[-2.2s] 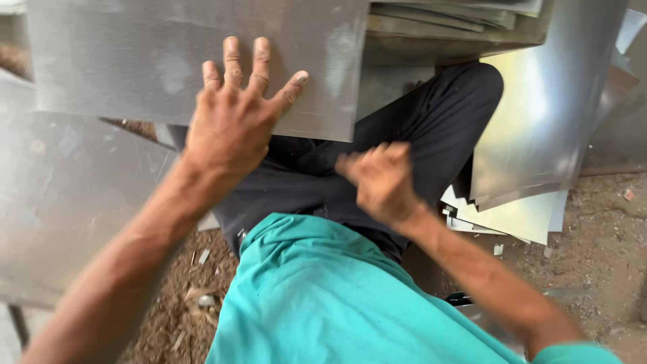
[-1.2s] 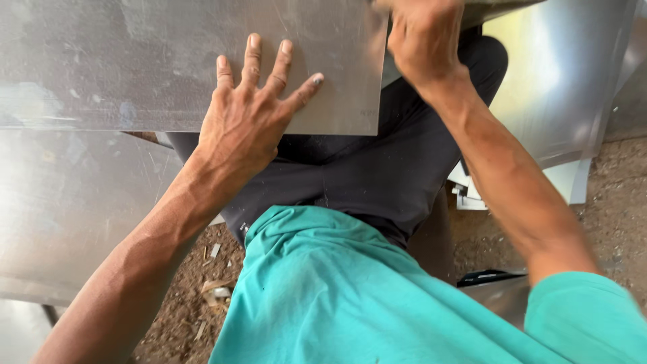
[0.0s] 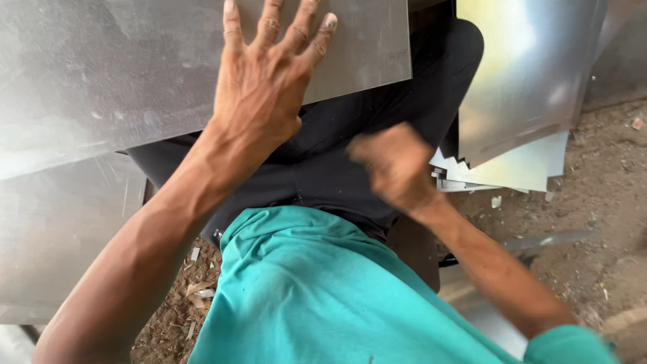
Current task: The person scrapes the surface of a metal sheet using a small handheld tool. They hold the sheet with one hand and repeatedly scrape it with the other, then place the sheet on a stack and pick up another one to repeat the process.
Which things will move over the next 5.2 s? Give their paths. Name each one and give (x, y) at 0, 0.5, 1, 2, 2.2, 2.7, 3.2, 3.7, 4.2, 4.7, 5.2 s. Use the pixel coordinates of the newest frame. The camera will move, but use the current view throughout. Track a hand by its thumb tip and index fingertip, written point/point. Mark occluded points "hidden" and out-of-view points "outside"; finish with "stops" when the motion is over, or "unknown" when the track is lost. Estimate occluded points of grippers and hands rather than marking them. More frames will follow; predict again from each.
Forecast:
silver metal sheet: (162, 56) (179, 49) (160, 47) (134, 29) (152, 44) (140, 62) (137, 67) (179, 47) (171, 47) (161, 43) (140, 36)
small dark scraper blade: (351, 34) (330, 83) (409, 82) (335, 83) (348, 68) (384, 28) (387, 48) (389, 65) (453, 72) (383, 87) (367, 103)
left hand: (281, 102)/(326, 23) (293, 98)/(332, 24) (281, 99)/(327, 27) (247, 77)/(278, 10) (208, 112)/(265, 69) (211, 143)/(250, 65) (203, 121)/(245, 56) (255, 106)/(296, 21) (252, 114)/(287, 21) (248, 93)/(288, 22) (204, 93)/(255, 17)
right hand: (371, 157)/(363, 161) (354, 88)/(360, 82) (414, 90)/(419, 74) (354, 87)/(343, 68) (374, 131)/(369, 128) (387, 44)/(378, 13) unknown

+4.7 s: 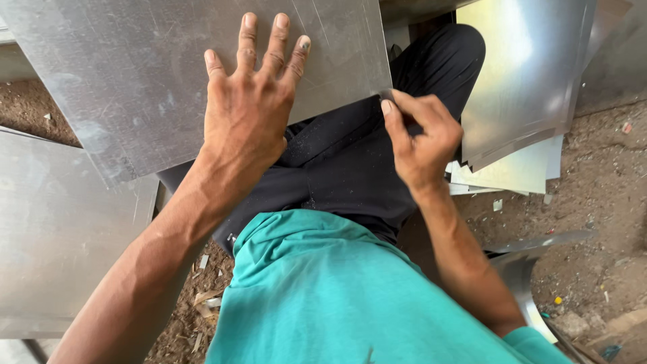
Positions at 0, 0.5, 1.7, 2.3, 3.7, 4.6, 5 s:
silver metal sheet: (187, 61) (170, 54) (113, 63) (117, 64) (10, 191) (39, 207) (39, 207)
small dark scraper blade: (387, 96) (374, 110) (376, 51) outside (218, 144) (345, 137) (364, 130)
left hand: (263, 104)/(301, 40) (226, 105)/(274, 37) (206, 105)/(248, 37) (218, 82)/(248, 31) (133, 230)/(138, 231) unknown
right hand: (390, 98)/(396, 86) (361, 94)/(365, 93) (374, 93)/(371, 89) (312, 2)/(294, 4) (181, 152)/(188, 151) (339, 131)/(320, 124) (368, 117)/(343, 111)

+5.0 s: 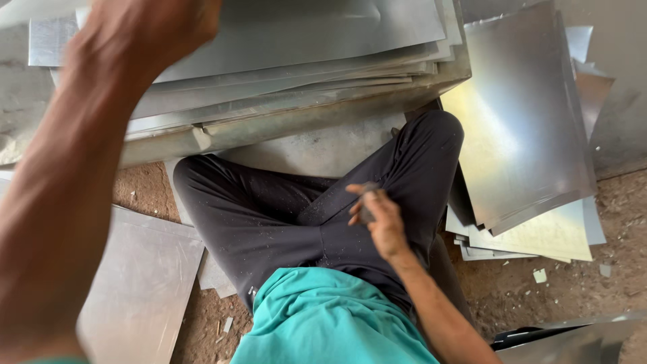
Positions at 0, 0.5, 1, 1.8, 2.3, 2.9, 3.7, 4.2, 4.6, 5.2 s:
metal sheet with pale gray stripe: (40, 8) (218, 94) (222, 115) (226, 123) (251, 127) (255, 122) (246, 124) (217, 121) (218, 121) (214, 129)
small dark scraper blade: (368, 200) (422, 124) (403, 143) (375, 170) hidden hidden hidden (360, 105) (372, 109) (392, 114)
left hand: (205, 43)/(206, 39) (294, 155)/(334, 117) (289, 174)/(327, 135) (296, 167)/(328, 131) (313, 160)/(348, 118) (315, 168)/(349, 125) (308, 157)/(345, 121) (275, 156)/(307, 127) (274, 153)/(304, 128) (260, 178)/(282, 125)
right hand: (370, 189)/(350, 186) (421, 138)/(426, 126) (350, 155)/(349, 157) (395, 150)/(384, 155) (384, 182)/(381, 189) (405, 143)/(397, 145) (387, 170)/(393, 166) (367, 114)/(359, 111) (375, 135)/(368, 129) (392, 126)/(387, 122)

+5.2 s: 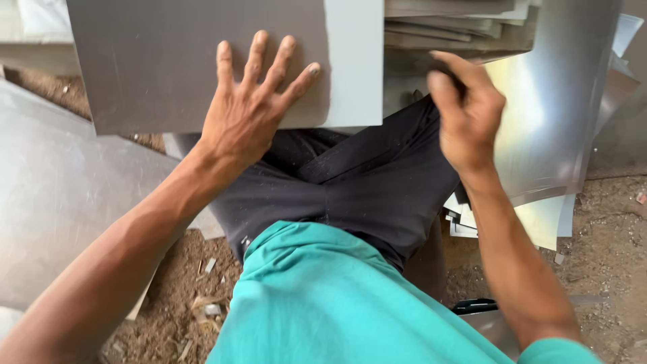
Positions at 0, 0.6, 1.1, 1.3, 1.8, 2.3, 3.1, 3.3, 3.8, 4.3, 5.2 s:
metal sheet with pale gray stripe: (227, 51) (217, 62) (236, 84) (234, 82) (233, 85) (229, 86) (184, 69) (178, 53) (168, 51) outside (204, 33)
small dark scraper blade: (445, 77) (420, 102) (402, 120) (409, 107) (453, 125) (347, 134) (372, 57) (388, 72) (418, 100) (444, 124) (405, 59)
left hand: (274, 121)/(312, 63) (268, 128)/(313, 79) (291, 124)/(343, 72) (301, 138)/(345, 77) (296, 124)/(346, 76) (299, 115)/(343, 73) (243, 113)/(300, 85) (242, 101)/(295, 73) (185, 129)/(269, 113) (297, 19)/outside (282, 109)/(322, 76)
right hand: (441, 91)/(435, 85) (391, 80)/(373, 76) (400, 141)/(402, 142) (391, 105)/(395, 99) (457, 130)/(449, 115) (367, 134)/(371, 142) (389, 66)/(374, 62) (379, 96)/(361, 91) (395, 159)/(395, 159) (444, 133)/(446, 116) (402, 89)/(387, 91)

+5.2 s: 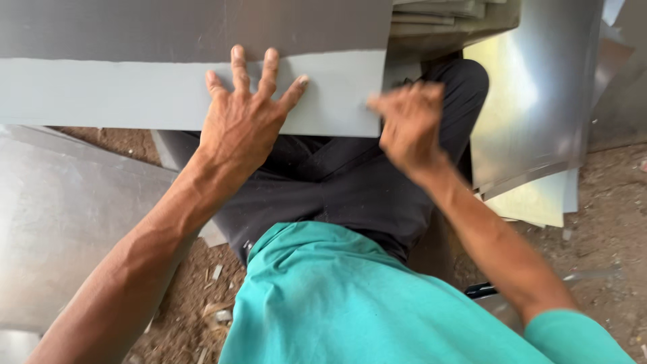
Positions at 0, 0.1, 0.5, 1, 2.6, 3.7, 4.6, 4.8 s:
metal sheet with pale gray stripe: (182, 51) (191, 62) (206, 60) (202, 60) (180, 58) (194, 101) (216, 81) (216, 81)
small dark scraper blade: (379, 55) (372, 47) hidden hidden hidden hidden (410, 105) (397, 94)
left hand: (266, 115)/(302, 79) (269, 116)/(302, 81) (302, 98)/(337, 48) (294, 111)/(328, 64) (261, 98)/(287, 59) (240, 130)/(278, 84) (274, 143)/(309, 77) (275, 135)/(312, 76)
right hand: (379, 85)/(365, 88) (393, 56)/(380, 58) (379, 164)/(382, 167) (366, 99)/(368, 96) (372, 68)/(360, 61) (341, 59)/(338, 68) (405, 86)/(409, 79) (441, 112)/(436, 98)

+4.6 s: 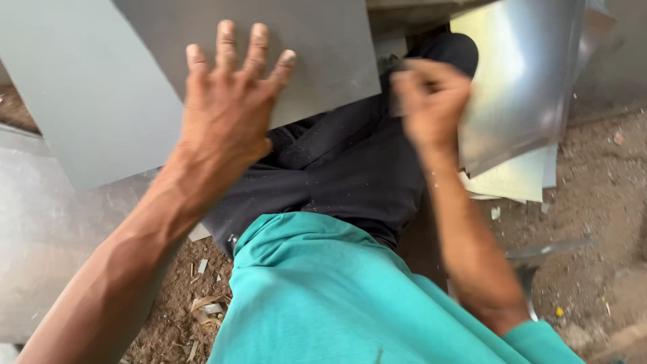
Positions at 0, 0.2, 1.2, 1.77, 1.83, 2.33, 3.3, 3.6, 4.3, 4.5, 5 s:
metal sheet with pale gray stripe: (182, 61) (181, 61) (105, 38) (132, 11) (130, 23) (23, 154) (20, 214) stops
gray metal sheet: hidden hidden hidden outside outside outside hidden hidden outside outside (211, 8)
small dark scraper blade: (396, 86) (383, 73) (308, 3) (376, 110) (359, 104) (341, 113) (311, 127) (381, 120) (390, 1) (379, 88) hidden
left hand: (252, 129)/(287, 55) (253, 120)/(291, 54) (174, 102)/(229, 62) (285, 189)/(276, 160) (249, 155)/(244, 137) (127, 221)/(140, 215) unknown
right hand: (392, 65)/(396, 57) (428, 92)/(422, 77) outside (363, 105)/(349, 107) (346, 104)/(341, 109) (224, 145)/(237, 142) (304, 125)/(291, 114) (376, 129)/(379, 115) (401, 6)/(400, 4) (399, 64)/(384, 68) (385, 138)/(382, 143)

